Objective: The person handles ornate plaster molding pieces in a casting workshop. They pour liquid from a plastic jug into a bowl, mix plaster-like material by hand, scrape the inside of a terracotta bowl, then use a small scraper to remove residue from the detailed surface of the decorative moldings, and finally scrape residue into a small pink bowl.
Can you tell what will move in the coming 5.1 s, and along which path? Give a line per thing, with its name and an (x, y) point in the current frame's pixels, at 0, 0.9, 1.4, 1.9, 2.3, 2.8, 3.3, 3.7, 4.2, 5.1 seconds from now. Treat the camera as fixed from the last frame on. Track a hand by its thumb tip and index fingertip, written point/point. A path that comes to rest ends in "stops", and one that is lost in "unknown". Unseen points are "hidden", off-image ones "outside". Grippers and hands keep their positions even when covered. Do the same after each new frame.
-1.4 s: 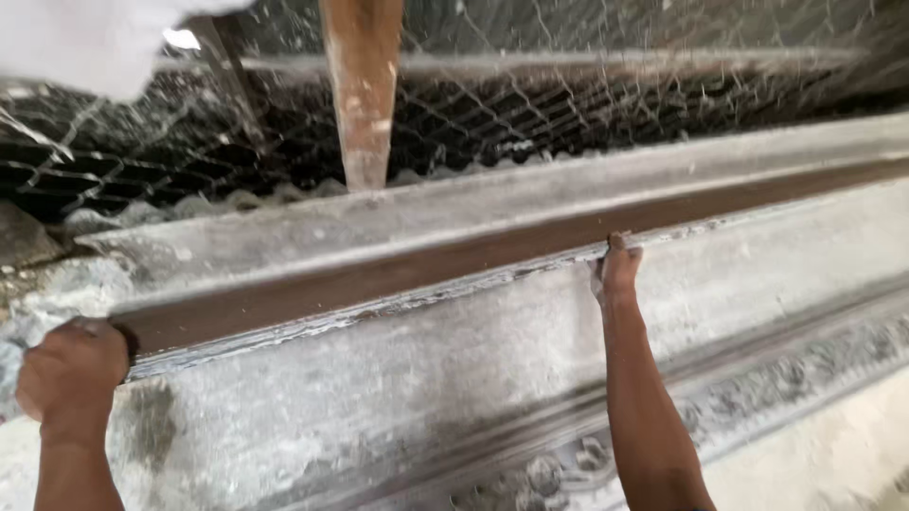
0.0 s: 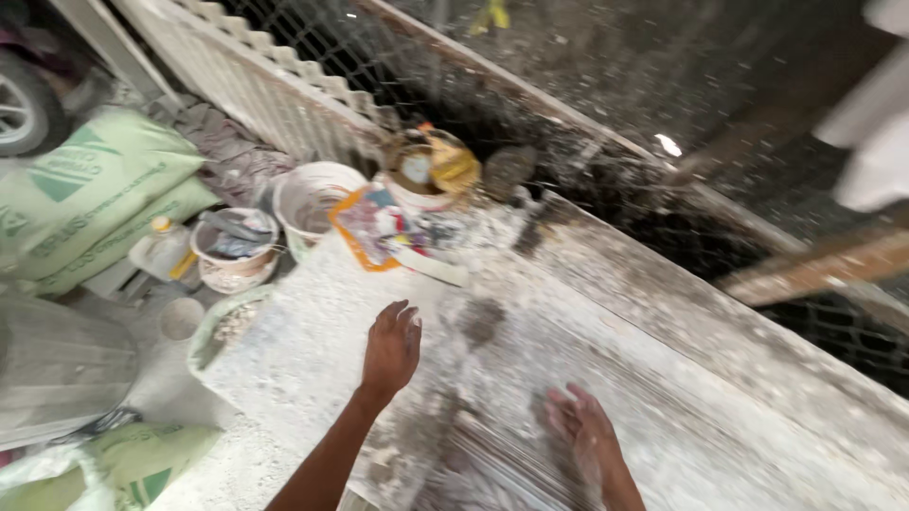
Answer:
translucent plastic jug: (165, 255) (165, 255) (165, 255) (143, 263) (128, 281) (169, 246) (362, 319) (356, 330) (364, 337) (369, 343)
yellow jug cap: (162, 226) (162, 226) (162, 226) (144, 237) (141, 237) (180, 179) (354, 239) (352, 243) (351, 248) (351, 265)
left hand: (418, 326)/(415, 313) (242, 320)/(237, 290) (149, 262)/(124, 261) (162, 268)/(144, 265) (149, 301)/(134, 289) (192, 305)/(193, 286) (291, 290)/(311, 263) (360, 287)/(354, 269) (325, 286)/(367, 250) (358, 291)/(362, 254)
right hand: (580, 400)/(570, 386) (242, 272)/(235, 274) (230, 341)/(240, 352) (201, 337)/(210, 349) (147, 285)/(159, 290) (187, 264)/(230, 287) (364, 310)/(379, 307) (373, 339)/(396, 335) (369, 346)/(395, 325) (369, 352)/(388, 338)

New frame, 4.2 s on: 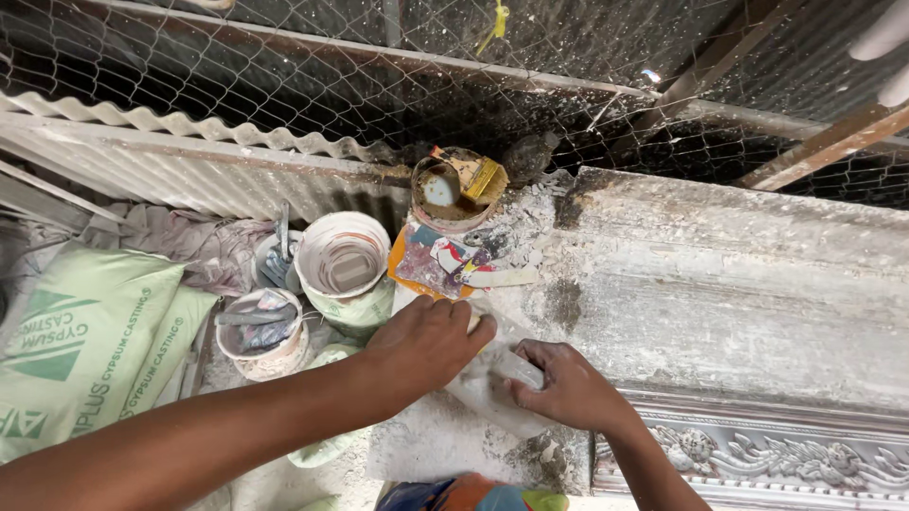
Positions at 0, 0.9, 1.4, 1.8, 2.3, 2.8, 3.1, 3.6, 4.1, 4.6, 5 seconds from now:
translucent plastic jug: (497, 380) (507, 385) (508, 387) (482, 369) (417, 326) (400, 317) (397, 318) (396, 317) (399, 315) (405, 312) (417, 304)
yellow jug cap: (470, 319) (486, 336) (486, 340) (394, 270) (332, 314) (310, 314) (307, 316) (304, 313) (309, 312) (314, 310) (333, 306)
left hand: (450, 357)/(476, 312) (497, 353)/(472, 317) (507, 340)/(469, 323) (366, 257)/(393, 264) (312, 323)/(346, 309) (297, 321)/(330, 320) (290, 326)/(320, 329) (284, 323)/(318, 329) (288, 321)/(321, 329) (299, 318)/(334, 322) (312, 304)/(351, 305)
right hand: (511, 388)/(510, 356) (517, 394)/(514, 371) (500, 391)/(517, 377) (488, 380)/(504, 373) (467, 266)/(468, 276) (461, 236)/(462, 248) (463, 234)/(458, 243) (460, 232)/(458, 240) (460, 228)/(461, 238) stops

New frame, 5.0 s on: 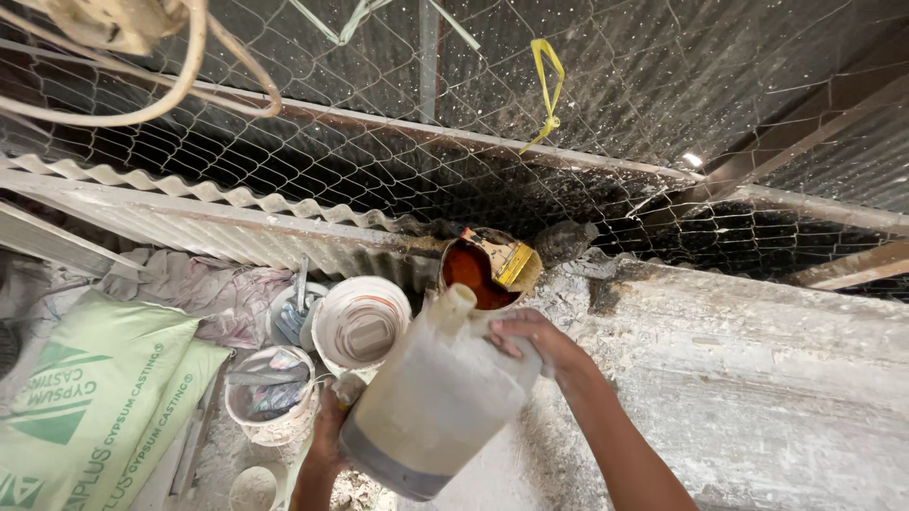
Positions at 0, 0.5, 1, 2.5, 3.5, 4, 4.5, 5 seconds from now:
translucent plastic jug: (438, 395) (505, 480) (538, 503) outside outside outside outside (516, 507)
yellow jug cap: (348, 387) (406, 378) (523, 448) (555, 507) (540, 453) (543, 458) (525, 462) (505, 466)
left hand: (326, 383)/(365, 383) (373, 367)/(416, 357) (522, 479)/(530, 409) (528, 497)/(610, 454) (517, 479)/(548, 438) (520, 483)/(545, 455) (521, 459)/(535, 440) outside
right hand: (489, 325)/(492, 335) (529, 493)/(533, 469) (557, 510)/(564, 492) outside/(556, 500) outside/(558, 507) outside outside (573, 482)/(563, 439)

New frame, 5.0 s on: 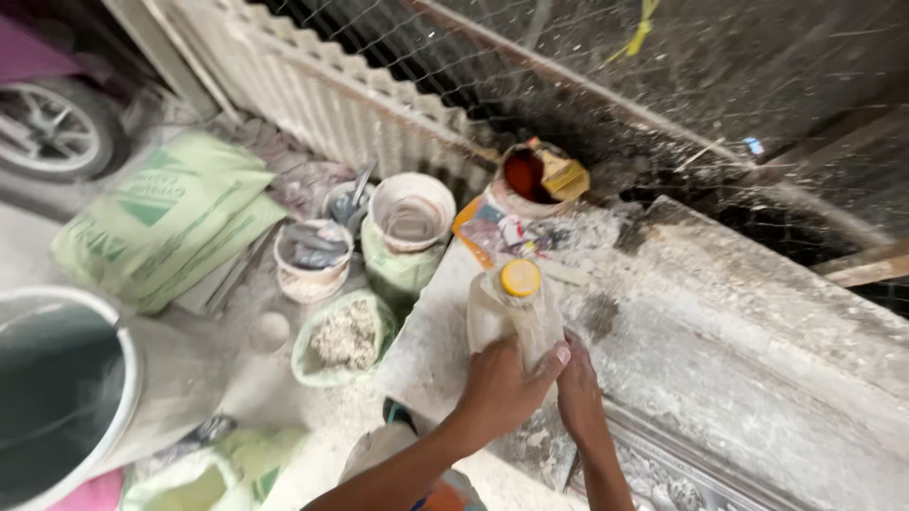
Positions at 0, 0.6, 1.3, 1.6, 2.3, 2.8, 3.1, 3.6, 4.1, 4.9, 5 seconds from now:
translucent plastic jug: (514, 324) (254, 305) (248, 280) (250, 278) (257, 273) stops
yellow jug cap: (520, 278) (256, 256) (256, 260) (254, 258) (253, 248) stops
plaster-coated terracotta-colored bowl: (412, 213) (412, 213) (412, 213) (412, 213) (388, 302) (482, 338) (538, 334) stops
small black plaster-caked scoop: (411, 224) (411, 224) (411, 224) (411, 224) (400, 287) (487, 356) (505, 329) (533, 323) (526, 339) (547, 312) (543, 320)
left hand: (560, 356)/(541, 351) (263, 337)/(243, 315) (256, 290)/(245, 282) (259, 283)/(246, 273) (357, 305)/(394, 290) (475, 359)/(494, 328) (510, 347)/(502, 295) (547, 314)/(521, 281) (546, 308)/(540, 305) (553, 318)/(557, 265) (545, 321)/(569, 271)
right hand: (561, 346)/(562, 325) (344, 380)/(344, 366) (423, 287)/(442, 287) (437, 263)/(435, 267) (452, 335)/(465, 320) (560, 378)/(561, 362) (582, 361)/(627, 350) (567, 314)/(566, 314) (556, 313)/(538, 310) (555, 334)/(581, 304) (557, 332)/(577, 304)

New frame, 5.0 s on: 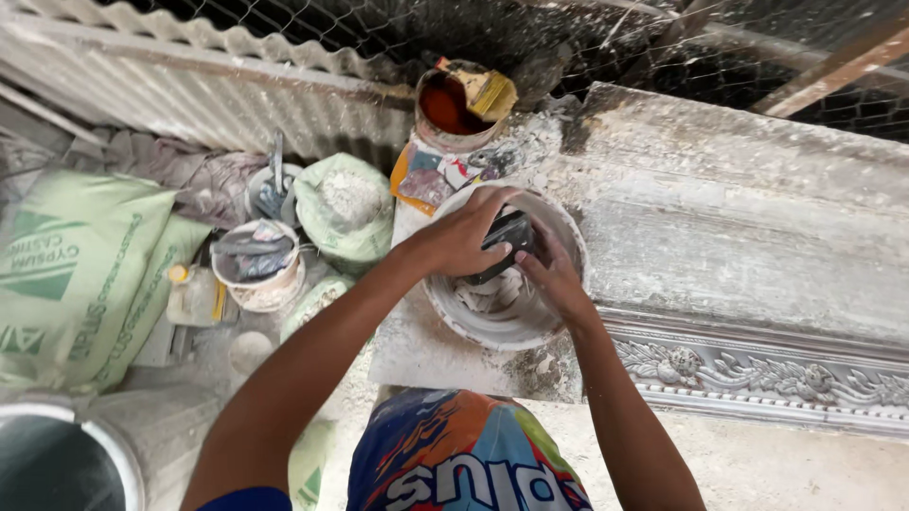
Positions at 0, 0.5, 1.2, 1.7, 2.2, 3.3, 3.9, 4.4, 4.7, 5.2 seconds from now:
plaster-coated terracotta-colored bowl: (504, 267) (504, 267) (498, 266) (500, 271) (449, 269) (413, 298) (423, 296) (429, 300) stops
small black plaster-caked scoop: (503, 244) (497, 242) (417, 214) hidden hidden hidden (436, 206) stops
small flat plastic scraper: (453, 170) (453, 170) (453, 170) (453, 170) (453, 170) (453, 170) (453, 170) (453, 170) (463, 175) (436, 244)
left hand: (504, 250)/(512, 190) (481, 217)/(481, 200) (386, 196)/(407, 200) (414, 246)/(410, 232) (397, 271)/(413, 251) (368, 318)/(356, 278) (378, 244)/(360, 225) (359, 323)/(332, 288) (374, 341)/(335, 303) (453, 274)/(433, 243)
right hand: (519, 254)/(530, 217) (531, 228)/(515, 229) (573, 274)/(592, 254) (573, 286)/(566, 279) (524, 249)/(483, 244) (452, 236)/(456, 201) (474, 285)/(481, 267) (473, 230)/(474, 193) (455, 167)/(465, 165) (472, 314)/(479, 287)

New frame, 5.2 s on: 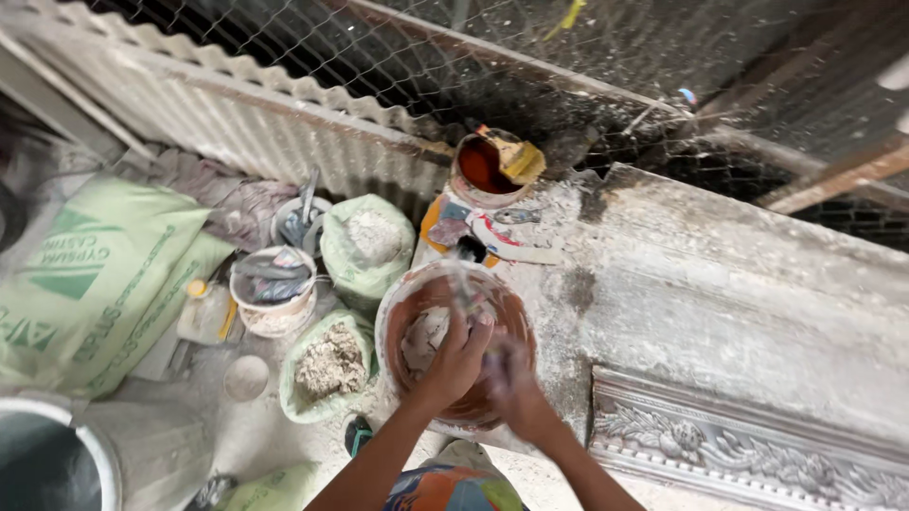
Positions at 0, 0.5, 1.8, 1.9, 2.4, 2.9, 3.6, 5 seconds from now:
plaster-coated terracotta-colored bowl: (454, 345) (452, 339) (394, 358) (389, 356) (371, 366) (421, 382) (425, 369) (415, 342)
small flat plastic scraper: (463, 291) (494, 343) (333, 303) (331, 288) (385, 370) (434, 444) (357, 316) hidden
left hand: (477, 320)/(459, 290) (466, 358)/(486, 324) (305, 330)/(329, 327) (310, 314)/(343, 296) (313, 366)/(326, 366) (401, 466)/(415, 437) (336, 320)/(367, 317) (425, 341)/(425, 340)
right hand: (490, 361)/(496, 336) (506, 281)/(495, 271) (397, 279)/(399, 276) (388, 282)/(389, 278) (350, 309)/(357, 286) (430, 343)/(404, 316) (371, 321)/(378, 307) (422, 295)/(409, 272)

